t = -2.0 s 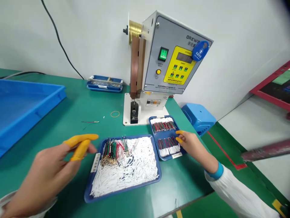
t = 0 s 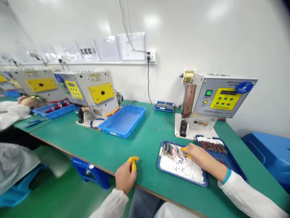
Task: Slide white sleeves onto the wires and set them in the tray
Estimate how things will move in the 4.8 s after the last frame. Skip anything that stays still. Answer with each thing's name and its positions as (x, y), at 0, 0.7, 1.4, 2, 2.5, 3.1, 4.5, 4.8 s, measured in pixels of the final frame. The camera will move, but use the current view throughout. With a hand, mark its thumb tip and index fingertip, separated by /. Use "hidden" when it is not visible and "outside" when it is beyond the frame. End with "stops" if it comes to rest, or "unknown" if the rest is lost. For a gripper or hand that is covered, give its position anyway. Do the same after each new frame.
red, green and black wire set: hidden hidden (187, 151) (189, 153) (192, 158) (188, 152) (186, 145) (189, 148)
left hand: (133, 166)/(134, 168) (175, 155)/(176, 158) (188, 154)/(181, 164) (185, 153)/(180, 164) (192, 159)/(180, 164) (190, 154)/(188, 166) (185, 149)/(186, 160) (186, 153)/(188, 163)

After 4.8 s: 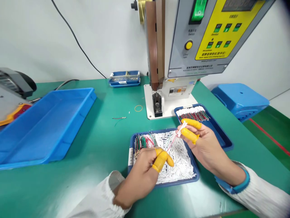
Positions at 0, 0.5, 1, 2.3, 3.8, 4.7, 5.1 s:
red, green and black wire set: (170, 145) (172, 143) (174, 143) (173, 144) (170, 144) (176, 146) (176, 146)
small bunch of white sleeves: (181, 128) (185, 129) (187, 129) (186, 128) (183, 134) (188, 130) (188, 130)
left hand: (167, 156)/(172, 169) (164, 158)/(172, 166) (164, 158)/(173, 167) (162, 160)/(174, 166) (166, 157)/(170, 166) (170, 162)/(176, 169) (170, 163)/(176, 168)
right hand: (181, 132)/(184, 123) (184, 133)/(188, 124) (184, 133)/(189, 124) (186, 132)/(190, 124) (179, 143)/(183, 129) (185, 136)/(190, 125) (185, 137)/(190, 125)

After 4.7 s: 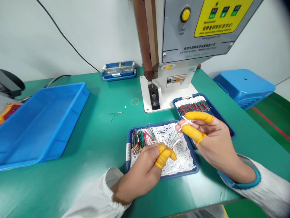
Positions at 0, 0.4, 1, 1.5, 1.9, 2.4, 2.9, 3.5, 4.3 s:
small bunch of white sleeves: (186, 123) (186, 123) (184, 125) (185, 124) (180, 126) (182, 132) (180, 136) (180, 138) (178, 140)
right hand: (183, 129)/(188, 117) (183, 130)/(188, 117) (181, 133)/(186, 119) (183, 132)/(188, 118) (180, 132)/(182, 121) (185, 128)/(187, 119) (180, 135)/(185, 124) (181, 134)/(183, 125) (181, 136)/(184, 127)

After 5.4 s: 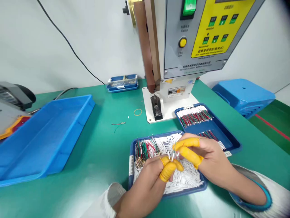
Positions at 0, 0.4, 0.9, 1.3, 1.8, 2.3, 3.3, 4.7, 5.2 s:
red, green and black wire set: (173, 154) (175, 154) (177, 157) (178, 153) (178, 152) (178, 151) (220, 136) hidden hidden
small bunch of white sleeves: (173, 156) (173, 159) (173, 164) (174, 159) (174, 160) (174, 157) (225, 145) hidden hidden
left hand: (172, 169)/(172, 181) (173, 170)/(175, 185) (178, 172)/(175, 187) (174, 161)/(176, 181) (171, 163)/(177, 178) (177, 165)/(179, 172) (164, 168)/(176, 163) (158, 157)/(163, 151) (154, 156)/(164, 150)
right hand: (178, 152)/(174, 153) (175, 161)/(171, 167) (174, 166)/(174, 168) (175, 162)/(175, 165) (176, 162)/(173, 157) (178, 157)/(178, 147) (226, 136)/(218, 126) (171, 154)/(162, 146) (171, 155)/(164, 149)

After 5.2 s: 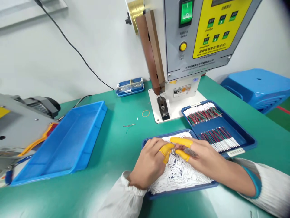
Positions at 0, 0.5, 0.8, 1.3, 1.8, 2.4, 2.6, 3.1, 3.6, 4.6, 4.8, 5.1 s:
red, green and black wire set: hidden (183, 141) (180, 143) (175, 148) (169, 141) (177, 149) (175, 148) (180, 148) (183, 155) (186, 159) (190, 168) (191, 169)
left hand: (164, 153)/(173, 147) (161, 149)/(168, 140) (158, 148)/(165, 136) (172, 155)/(177, 149) (157, 142)/(160, 138) (173, 158)/(174, 156) (179, 161)/(184, 172) (184, 168)/(175, 179) (186, 174)/(181, 185) (190, 177)/(183, 191) (192, 177)/(176, 188) (187, 176)/(176, 189)
right hand: (180, 152)/(173, 147) (192, 139)/(190, 128) (188, 140)/(186, 132) (181, 152)/(176, 146) (183, 144)/(180, 139) (181, 152)/(181, 153) (181, 151)/(180, 153) (191, 160)/(195, 169) (186, 161)/(195, 164) (191, 165)/(203, 182) (200, 149)/(205, 170) (200, 161)/(204, 170)

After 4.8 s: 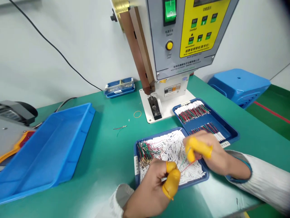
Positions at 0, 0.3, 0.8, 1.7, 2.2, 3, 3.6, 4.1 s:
red, green and black wire set: (182, 167) (183, 167) (186, 173) (153, 142) (154, 133) (171, 146) (176, 151) (178, 149)
left hand: (184, 176)/(170, 189) (179, 176)/(170, 190) (185, 190)/(171, 197) (151, 156)/(154, 160) (156, 144)/(162, 152) (177, 161)/(178, 175) (182, 167)/(184, 181) (183, 167)/(181, 181)
right hand: (191, 147)/(196, 167) (191, 160)/(196, 167) (189, 172)/(201, 188) (179, 154)/(173, 158) (183, 155)/(169, 153) (182, 138)/(182, 128) (185, 134)/(187, 124) (185, 135)/(187, 124)

